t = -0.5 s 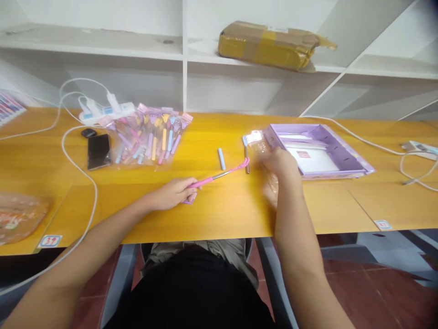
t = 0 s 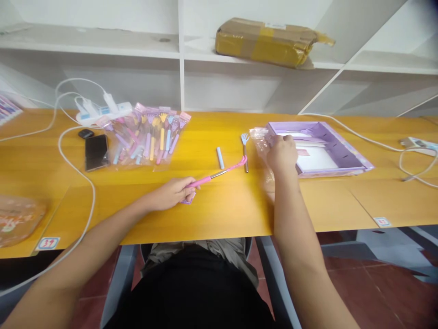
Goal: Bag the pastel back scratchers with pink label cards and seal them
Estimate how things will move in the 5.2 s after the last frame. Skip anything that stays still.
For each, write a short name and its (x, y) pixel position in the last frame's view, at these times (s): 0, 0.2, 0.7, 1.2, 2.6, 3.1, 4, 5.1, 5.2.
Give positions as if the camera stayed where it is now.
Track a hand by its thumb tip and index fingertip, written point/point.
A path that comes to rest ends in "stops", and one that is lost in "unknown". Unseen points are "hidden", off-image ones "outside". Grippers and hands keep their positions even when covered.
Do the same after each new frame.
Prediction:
pink back scratcher with metal shaft: (227, 170) (225, 160) (229, 176) (227, 171) (243, 154) stops
pink handle grip: (200, 182) (198, 177) (194, 181) (194, 173) (179, 161) (190, 179) hidden (224, 159) (224, 158)
yellow back scratcher with metal shaft: hidden hidden hidden hidden hidden hidden (166, 131) (163, 134) (165, 141)
clear plastic bag: hidden hidden hidden hidden hidden hidden hidden (163, 142) (164, 151)
left hand: (199, 189)/(196, 196) (197, 183)/(195, 189) (193, 184)/(190, 188) (187, 175)/(184, 181) (175, 165)/(179, 158) (188, 180)/(193, 172) (167, 157)/(170, 149) (159, 154)/(161, 156) (165, 160)/(165, 162)
right hand: (269, 144)/(271, 140) (253, 145)/(248, 145) (194, 175)/(209, 187) (199, 166)/(213, 179) (241, 149)/(241, 149) (194, 174)/(193, 167) unknown

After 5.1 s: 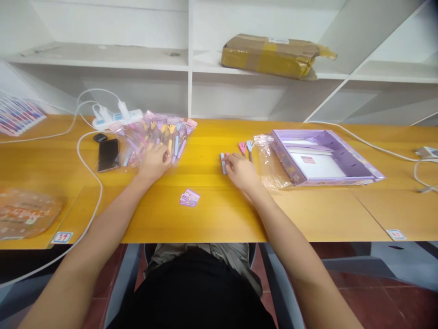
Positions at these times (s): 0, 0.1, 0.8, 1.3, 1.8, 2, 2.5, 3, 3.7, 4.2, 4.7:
yellow back scratcher with metal shaft: (171, 139) (173, 145) (198, 181) (184, 187) (184, 190) (185, 191) (185, 194) (187, 184) (210, 181) (206, 181) (206, 180)
yellow handle grip: (170, 149) (172, 155) (192, 213) (167, 218) (164, 218) (162, 218) (161, 219) (171, 214) (183, 205) stops
clear plastic bag: (170, 146) (171, 154) (195, 200) (177, 201) (177, 201) (176, 201) (175, 201) (181, 194) (244, 155) (290, 140) (268, 157)
lilac label card: hidden (176, 126) (202, 155) (198, 165) (201, 169) (201, 171) (211, 166) (192, 196) stops
left hand: (167, 158)/(168, 159) (172, 163)/(171, 165) (187, 170)/(187, 162) (194, 174)/(197, 174) (197, 181)/(202, 168) (198, 182)/(204, 172) (198, 185)/(204, 178) (195, 174)/(191, 171) (203, 196)/(203, 201) (203, 192)/(204, 200) (202, 190)/(203, 199)
right hand: (227, 162)/(221, 161) (227, 161)/(221, 160) (195, 194)/(192, 192) (201, 191)/(187, 184) (210, 172)/(202, 168) (210, 170)/(207, 166) (215, 162)/(217, 168) (202, 179)/(197, 177) (276, 136)/(264, 141) (281, 134)/(277, 139) (269, 159)/(280, 156)

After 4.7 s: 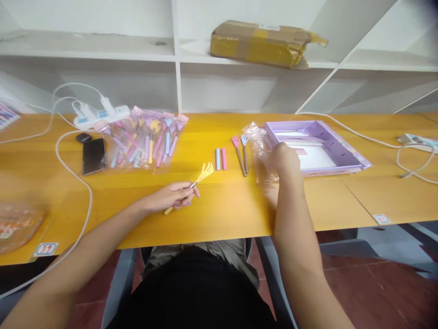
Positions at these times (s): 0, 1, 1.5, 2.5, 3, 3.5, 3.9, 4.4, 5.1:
yellow back scratcher with metal shaft: (198, 179) (206, 179) (211, 181) (237, 165) (269, 134) (237, 154) (236, 150) stops
yellow handle grip: (173, 207) (182, 185) (178, 177) (171, 161) (167, 159) (171, 164) (181, 171) (229, 157) (213, 158)
blue back scratcher with metal shaft: (168, 129) (168, 129) (168, 129) (168, 129) (168, 129) (168, 129) (168, 129) (168, 129) (171, 138)
light blue handle grip: (168, 143) (168, 143) (168, 143) (168, 143) (168, 143) (168, 143) (168, 143) (168, 143) (164, 153)
light blue handle grip: (218, 159) (218, 159) (218, 159) (218, 159) (218, 159) (218, 159) (218, 159) (218, 159) (209, 160)
left hand: (195, 189)/(197, 198) (191, 188)/(190, 190) (186, 181)/(185, 187) (170, 164)/(171, 169) (170, 160)/(167, 167) (176, 164)/(171, 173) (188, 170)/(185, 171) (165, 161)/(167, 154) (165, 159)/(165, 158)
right hand: (262, 153)/(273, 150) (191, 181)/(204, 189) (190, 179)/(206, 188) (232, 160)/(244, 172) (264, 131)/(265, 139) (235, 148)/(234, 147) (182, 186)/(182, 169) (230, 157)/(233, 149) (228, 156)/(229, 152)

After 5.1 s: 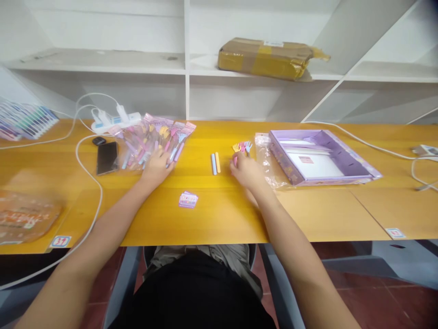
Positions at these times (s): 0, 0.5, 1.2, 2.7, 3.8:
yellow handle grip: (218, 163) (210, 162) hidden (233, 163) (233, 163)
blue back scratcher with metal shaft: (179, 143) (177, 146) (198, 159) (192, 179) (178, 176)
light blue handle grip: (172, 156) (169, 159) (180, 171) hidden (153, 208)
clear plastic bag: (177, 148) (174, 151) (195, 161) (192, 179) (175, 181)
pink label card: (189, 129) (188, 129) (218, 148) (209, 168) (216, 166)
light blue handle grip: (214, 164) (206, 164) hidden (230, 165) (230, 165)
left hand: (172, 162)/(172, 162) (166, 165)/(164, 153) (179, 177)/(185, 165) (192, 190)/(190, 171) (186, 177)/(186, 166)
right hand: (232, 161)/(234, 157) (213, 170)/(208, 161) (218, 165)/(217, 158) (208, 173)/(206, 160) (216, 160)/(219, 166)

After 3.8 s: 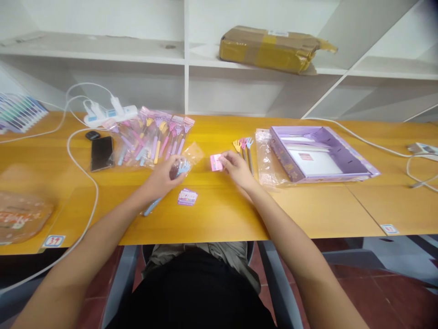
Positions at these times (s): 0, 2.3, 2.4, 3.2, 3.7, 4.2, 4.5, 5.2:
blue back scratcher with metal shaft: (178, 174) (198, 172) (198, 171) (210, 180) (213, 181) (214, 180) (215, 182) (218, 184)
light blue handle grip: (152, 207) (181, 186) (181, 187) hidden hidden hidden (190, 178) (189, 179)
clear plastic bag: (174, 178) (264, 154) (265, 153) (272, 158) stops
pink label card: (217, 163) (191, 198) stops
left hand: (185, 175)/(185, 163) (190, 188)/(195, 187) (190, 187)/(196, 187) (192, 182)/(191, 185) (191, 181)/(198, 171) (189, 178)/(193, 180) (187, 178)/(191, 182) (184, 178)/(189, 182)
right hand: (217, 157)/(219, 163) (268, 149)/(268, 149) (271, 151)/(269, 152) (197, 176)/(206, 189) (195, 177)/(202, 192) (199, 176)/(211, 188) (200, 176)/(215, 187) (202, 179)/(215, 190)

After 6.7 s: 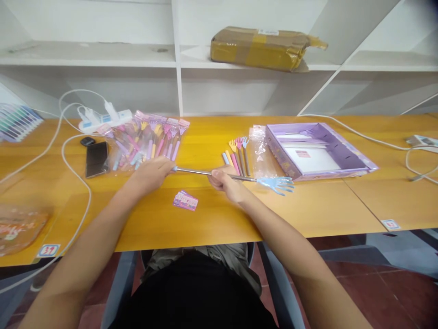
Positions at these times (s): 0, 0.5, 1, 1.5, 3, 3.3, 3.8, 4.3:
blue back scratcher with metal shaft: (236, 177) (274, 159) (278, 145) (255, 155) (246, 152) stops
light blue handle grip: (171, 168) (158, 161) (172, 168) (173, 170) (232, 158) (231, 158) (229, 157) hidden
bagged purple back scratcher: (177, 146) (177, 146) (177, 146) (177, 146) (177, 146) (177, 146) (182, 151) (180, 169)
left hand: (167, 169)/(170, 172) (158, 163)/(160, 169) (174, 169)/(173, 173) (176, 170)/(176, 174) (173, 169)/(173, 162) (175, 168)/(175, 164) (177, 168)/(176, 171) (174, 178)/(178, 173)
right hand: (209, 170)/(223, 185) (270, 151)/(276, 167) (265, 137)/(275, 134) (251, 150)/(253, 147) (229, 157)/(238, 157) (230, 159)/(239, 155) (231, 158)/(235, 157) (213, 163)/(215, 156)

